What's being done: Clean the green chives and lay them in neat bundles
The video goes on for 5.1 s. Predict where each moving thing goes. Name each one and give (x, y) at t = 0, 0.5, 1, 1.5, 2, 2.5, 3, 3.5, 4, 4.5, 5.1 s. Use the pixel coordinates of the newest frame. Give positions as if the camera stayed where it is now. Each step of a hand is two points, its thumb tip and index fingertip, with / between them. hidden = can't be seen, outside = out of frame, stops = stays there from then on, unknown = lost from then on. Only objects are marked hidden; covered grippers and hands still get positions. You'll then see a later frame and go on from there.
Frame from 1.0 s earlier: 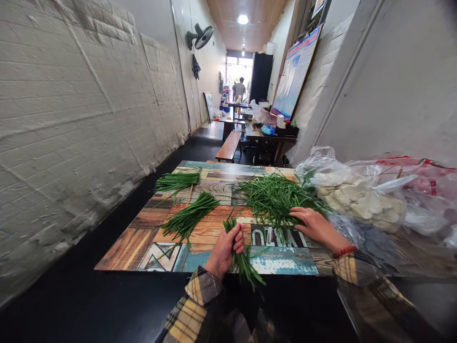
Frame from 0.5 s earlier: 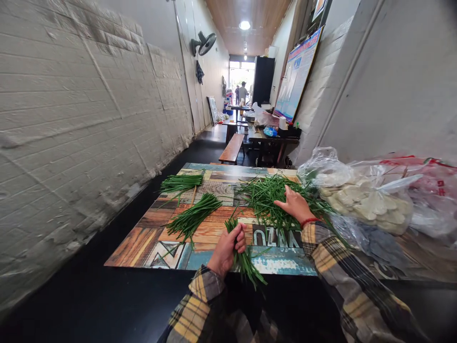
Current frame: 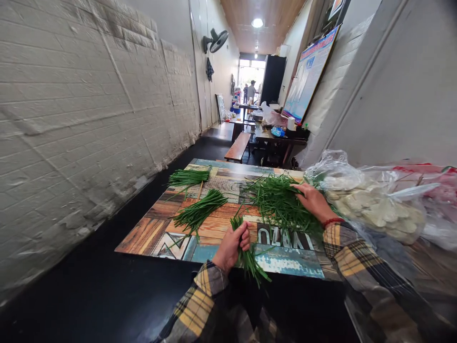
bunch of green chives: (246, 250) (247, 250) (248, 248) (252, 211) (251, 205) (252, 208) (260, 204) (239, 195) (249, 203) (252, 207) (252, 203)
left hand: (248, 223)/(251, 227) (249, 223)/(251, 227) (251, 223)/(252, 227) (262, 189)/(261, 195) (260, 187)/(259, 191) (263, 195)/(264, 196) (266, 196)/(267, 196) (244, 179)/(242, 184) (259, 188)/(258, 193) (265, 195)/(264, 200) (261, 189)/(259, 196)
right hand: (297, 194)/(292, 187) (314, 203)/(313, 193) (287, 206)/(285, 196) (286, 196)/(285, 195) (270, 191)/(266, 195) (265, 198)/(262, 203) (263, 202)/(259, 204) (289, 190)/(284, 182) (261, 197)/(257, 202) (261, 193)/(259, 202) (271, 192)/(266, 181)

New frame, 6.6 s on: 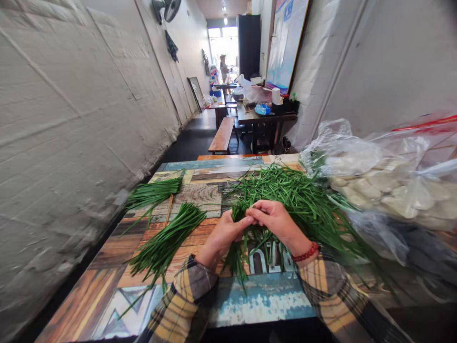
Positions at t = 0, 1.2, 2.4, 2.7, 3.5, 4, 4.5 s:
bunch of green chives: (237, 241) (222, 228) stops
left hand: (255, 217)/(249, 221) (225, 200)/(225, 206) (229, 201)/(229, 208) stops
right hand: (250, 210)/(250, 216) (271, 202)/(267, 200) (267, 204)/(265, 206) (310, 185)/(306, 182) (309, 191)/(311, 199) (296, 165)/(294, 173) (301, 171)/(294, 164)

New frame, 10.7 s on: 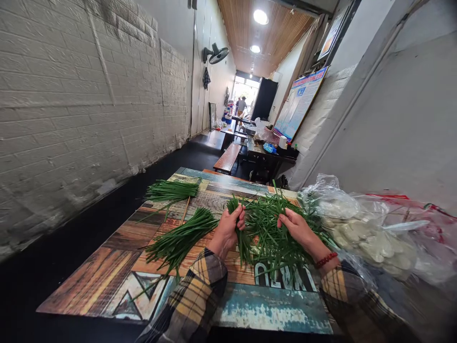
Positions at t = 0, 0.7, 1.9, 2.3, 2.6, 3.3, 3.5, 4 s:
bunch of green chives: (239, 232) (241, 235) (246, 246) (244, 250) (243, 250) (243, 251) (243, 252) (245, 248)
left hand: (246, 206)/(245, 211) (249, 209)/(250, 215) (260, 221)/(263, 225) (261, 223)/(265, 229) (260, 222)/(264, 229) (262, 226)/(265, 233) (262, 228)/(266, 233) (259, 225)/(262, 231)
right hand: (279, 214)/(280, 226) (265, 232)/(265, 233) (259, 202)/(246, 203) (259, 212)/(249, 203) (278, 199)/(273, 201) (285, 206)/(280, 207) (281, 208)/(275, 203) (265, 211)/(260, 207)

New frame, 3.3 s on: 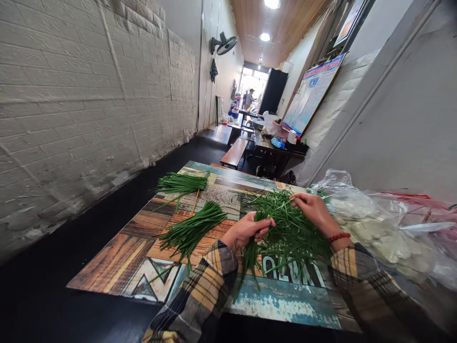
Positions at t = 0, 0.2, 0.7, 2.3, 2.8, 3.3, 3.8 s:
bunch of green chives: (251, 244) (252, 244) (252, 241) (208, 198) (206, 208) (204, 218) (210, 212)
left hand: (272, 220)/(274, 227) (272, 222)/(274, 228) (269, 219)/(271, 225) (221, 202)/(215, 201) unknown
right hand: (294, 201)/(288, 202) (290, 203)/(284, 198) (274, 206)/(269, 201) (253, 234)/(247, 237) (249, 236)/(244, 239) (248, 236)/(243, 240) (247, 238)/(242, 241)

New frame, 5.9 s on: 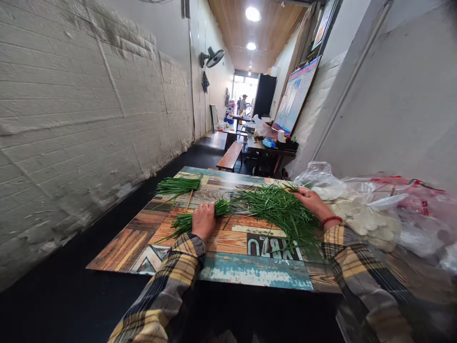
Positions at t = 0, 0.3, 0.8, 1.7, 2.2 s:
small handful of chive strands: (298, 193) (294, 200) (265, 221) (250, 227) hidden
left hand: (211, 214)/(213, 206) (216, 217)/(215, 204) (228, 217)/(235, 204) (255, 220)/(251, 217) unknown
right hand: (294, 193)/(292, 196) (288, 195)/(284, 201) (263, 217)/(258, 220) (256, 234)/(254, 235) (276, 235)/(278, 219)

